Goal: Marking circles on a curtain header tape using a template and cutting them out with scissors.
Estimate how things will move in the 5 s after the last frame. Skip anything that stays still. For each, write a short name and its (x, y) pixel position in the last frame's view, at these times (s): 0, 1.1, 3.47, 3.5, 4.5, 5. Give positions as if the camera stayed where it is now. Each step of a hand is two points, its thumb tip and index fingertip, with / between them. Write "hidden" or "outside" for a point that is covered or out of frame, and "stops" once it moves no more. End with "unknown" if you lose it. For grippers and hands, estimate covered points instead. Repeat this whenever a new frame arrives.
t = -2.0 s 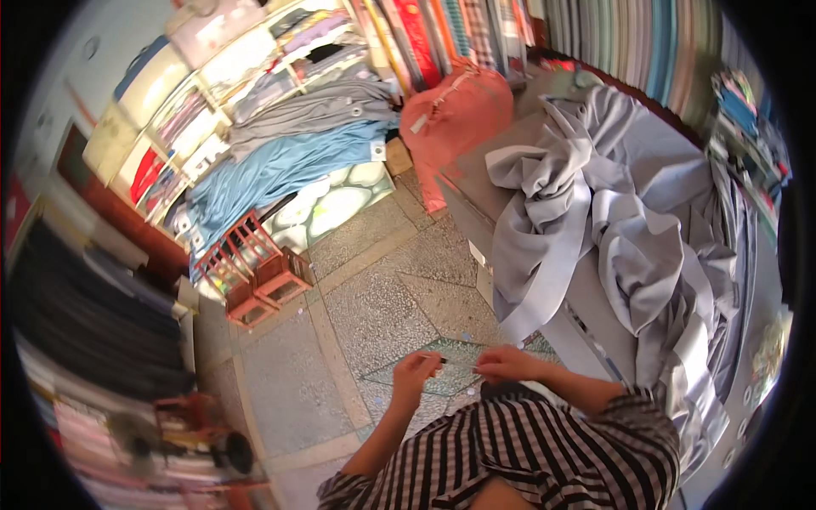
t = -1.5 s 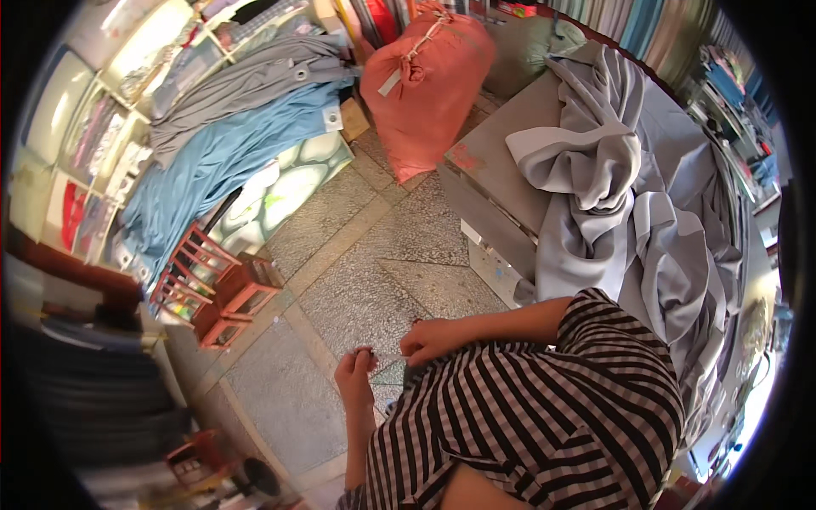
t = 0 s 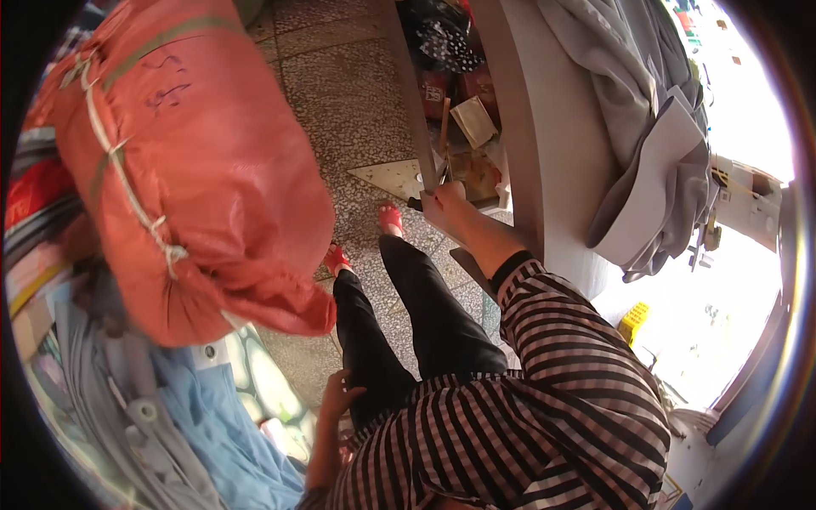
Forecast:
left hand: (365, 391)/(347, 372) (371, 391)/(354, 368) (339, 336)/(339, 311) (348, 331)/(348, 307) (540, 284)/(532, 281) (651, 243)/(649, 238)
right hand: (433, 195)/(435, 201) (468, 137)/(480, 133) (334, 338)/(336, 334) (354, 339)/(353, 333) (588, 337)/(583, 335) (628, 301)/(625, 300)

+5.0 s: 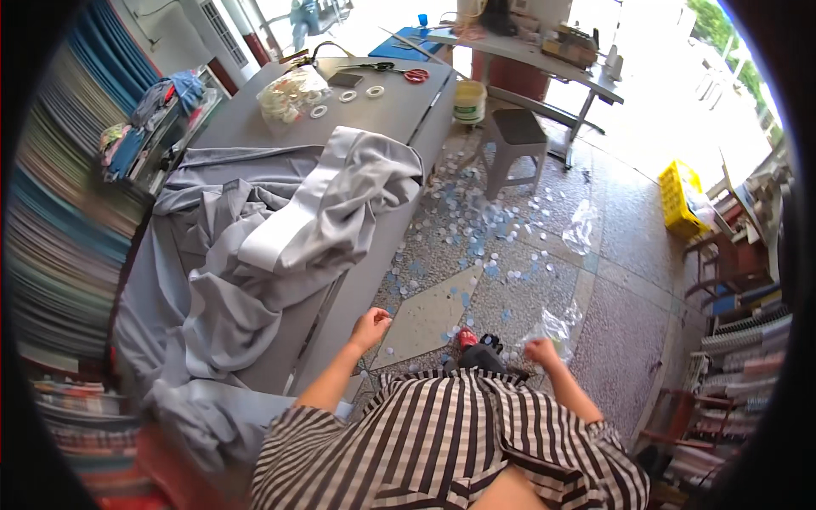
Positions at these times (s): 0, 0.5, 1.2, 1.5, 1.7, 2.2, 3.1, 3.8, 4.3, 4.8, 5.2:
grey curtain with white header tape: (255, 268) (255, 268) (255, 268) (255, 268) (255, 268) (255, 268) (255, 268) (255, 268) (264, 286) (261, 269) (266, 255)
left hand: (390, 323)/(388, 318) (380, 247)/(378, 242) (368, 178)/(367, 184) (366, 147)/(364, 154) (365, 140)/(363, 146) (362, 135)/(361, 141) (351, 138)/(349, 142) (335, 152)/(322, 153) (346, 150)/(337, 158) (338, 140)/(327, 138) (336, 152)/(331, 145)
right hand: (523, 342)/(520, 344) (429, 141)/(429, 144) (342, 95)/(345, 80) (341, 95)/(344, 83) (342, 95)/(344, 83) (343, 94)/(344, 81) (345, 94)/(344, 83) (383, 71)/(382, 70) (416, 86)/(415, 79) stops

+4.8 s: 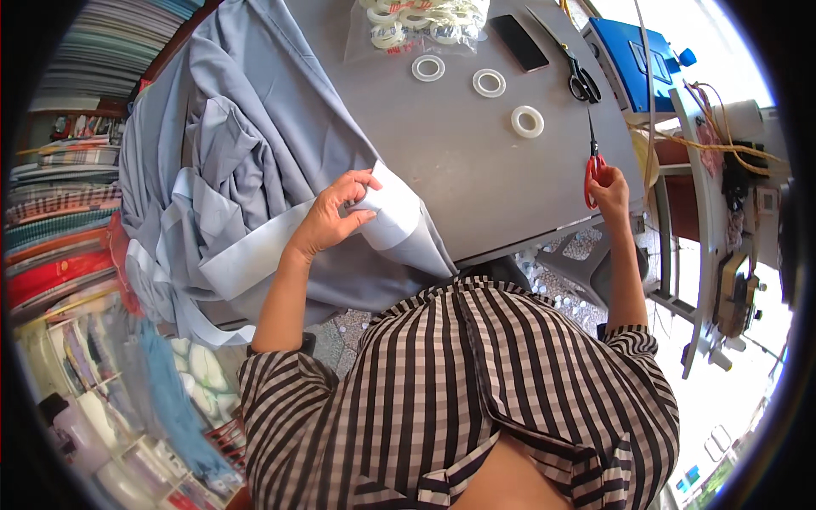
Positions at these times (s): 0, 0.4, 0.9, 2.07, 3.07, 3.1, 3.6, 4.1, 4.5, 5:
grey curtain with white header tape: (255, 191) (251, 200) (240, 219) (231, 223) (238, 226) (238, 229) (236, 228) (234, 229) (232, 229) (225, 237)
red-handled scissors: (594, 161) (584, 163) (441, 237) (423, 259) (434, 274) (438, 274) (449, 285) (450, 289) (449, 293) (421, 314)
left hand: (369, 219)/(355, 209) (338, 264)/(332, 260) (364, 239)/(358, 232) (347, 250)/(341, 247) (357, 239)/(342, 240) (358, 239)/(342, 240) (377, 248)/(353, 248) (380, 252)/(365, 252) (379, 257)/(364, 255) (348, 265)/(344, 262)
right hand: (585, 177)/(591, 173) (584, 164)/(594, 157) (410, 254)/(430, 234) (386, 276)/(397, 273) (411, 291)/(422, 281) (418, 297)/(428, 284) (433, 324)/(454, 288) (434, 328)/(454, 292) (429, 330)/(455, 297) (398, 335)/(417, 334)

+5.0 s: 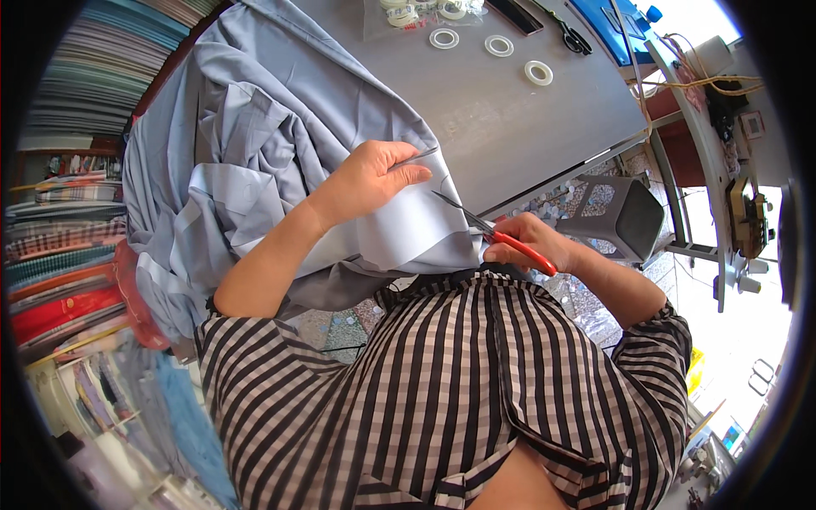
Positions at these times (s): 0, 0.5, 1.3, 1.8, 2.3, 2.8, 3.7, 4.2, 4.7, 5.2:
grey curtain with white header tape: (274, 178) (269, 213) (348, 288) (322, 289) (308, 255) (299, 257) (277, 279) (298, 269) (298, 271) (296, 283)
red-handled scissors: (497, 236) (481, 275) (479, 356) (473, 381) (439, 383) (471, 348) (445, 327) (463, 326) (458, 352) (462, 367)
left hand: (428, 175)/(419, 180) (427, 220)/(426, 218) (467, 320)/(472, 316) (460, 329)/(472, 332) (458, 334)/(455, 322) (462, 316)/(458, 294) (393, 352)/(392, 350) (386, 342)/(395, 339) (396, 328)/(389, 316) (414, 317)/(412, 307)
right hand: (482, 256)/(495, 262) (465, 282)/(473, 290) (467, 348)/(462, 345) (457, 353)/(462, 330) (432, 346)/(437, 335) (451, 350)/(449, 339) (426, 330)/(426, 325) (436, 338)/(441, 332) (429, 350)/(449, 343) (426, 363)/(444, 355)

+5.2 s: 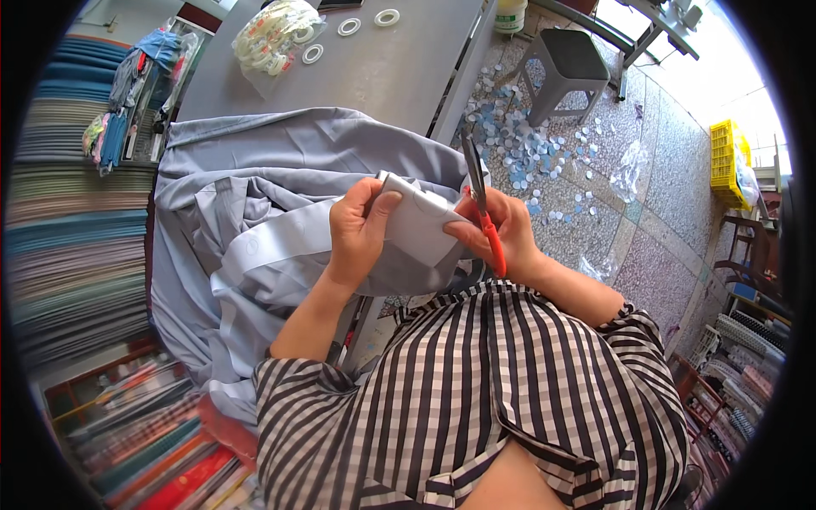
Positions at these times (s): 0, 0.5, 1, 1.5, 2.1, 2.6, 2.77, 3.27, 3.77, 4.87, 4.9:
grey curtain with white header tape: (283, 227) (281, 228) (284, 222) (280, 217) (289, 214) (292, 218) (292, 217) (302, 218) (298, 216) (260, 235) (261, 236)
red-handled scissors: (483, 213) (510, 227) (512, 228) (505, 233) (501, 231) (490, 228) (489, 237) (496, 227) (518, 192) (468, 192) (466, 192)
left hand: (397, 194)/(392, 191) (416, 168)/(409, 174) (440, 174)/(435, 178) (435, 173)/(429, 179) (441, 156)/(437, 166) (441, 165)/(444, 171) (450, 177)/(460, 179) (470, 189)/(482, 194) (463, 158)/(463, 151) (397, 222)/(390, 200) (395, 229)/(389, 208)
right hand: (446, 231)/(460, 217) (499, 252)/(501, 239) (508, 262)/(523, 236) (496, 260)/(514, 248) (490, 241)/(498, 255) (480, 239)/(486, 242) (477, 246)/(481, 247) (489, 239)/(489, 233) (495, 197)/(495, 212) (386, 215)/(386, 210) (387, 215)/(387, 211)

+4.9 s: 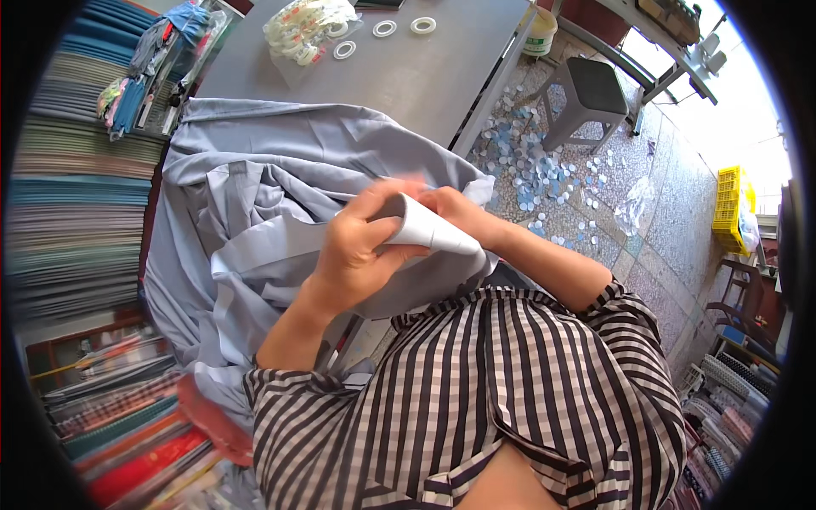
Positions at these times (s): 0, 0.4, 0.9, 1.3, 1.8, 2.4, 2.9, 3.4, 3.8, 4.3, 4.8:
grey curtain with white header tape: (281, 227) (281, 218) (285, 222) (289, 221) (300, 210) stops
red-handled scissors: (489, 211) (469, 209) (478, 236) (484, 242) (506, 255) (503, 255) (504, 260) (500, 258) (489, 256) (479, 254) (475, 256)
left hand: (420, 239)/(419, 218) (405, 221)/(397, 211) (404, 221)/(405, 213) (428, 219)/(422, 216) (441, 206)/(423, 206) (446, 211)/(434, 214) (447, 216)/(433, 216) (443, 211)/(432, 212) (443, 197)/(437, 203) (430, 196)/(434, 199) (434, 192)/(445, 191)
right hand: (409, 223)/(407, 219) (438, 227)/(443, 214) (444, 246)/(456, 241) (458, 266)/(470, 264) (501, 286)/(506, 263) (502, 287)/(506, 261) (503, 290)/(510, 268) (491, 285)/(511, 277) (482, 268)/(495, 271) (467, 257)/(474, 262) (457, 259)/(460, 264)

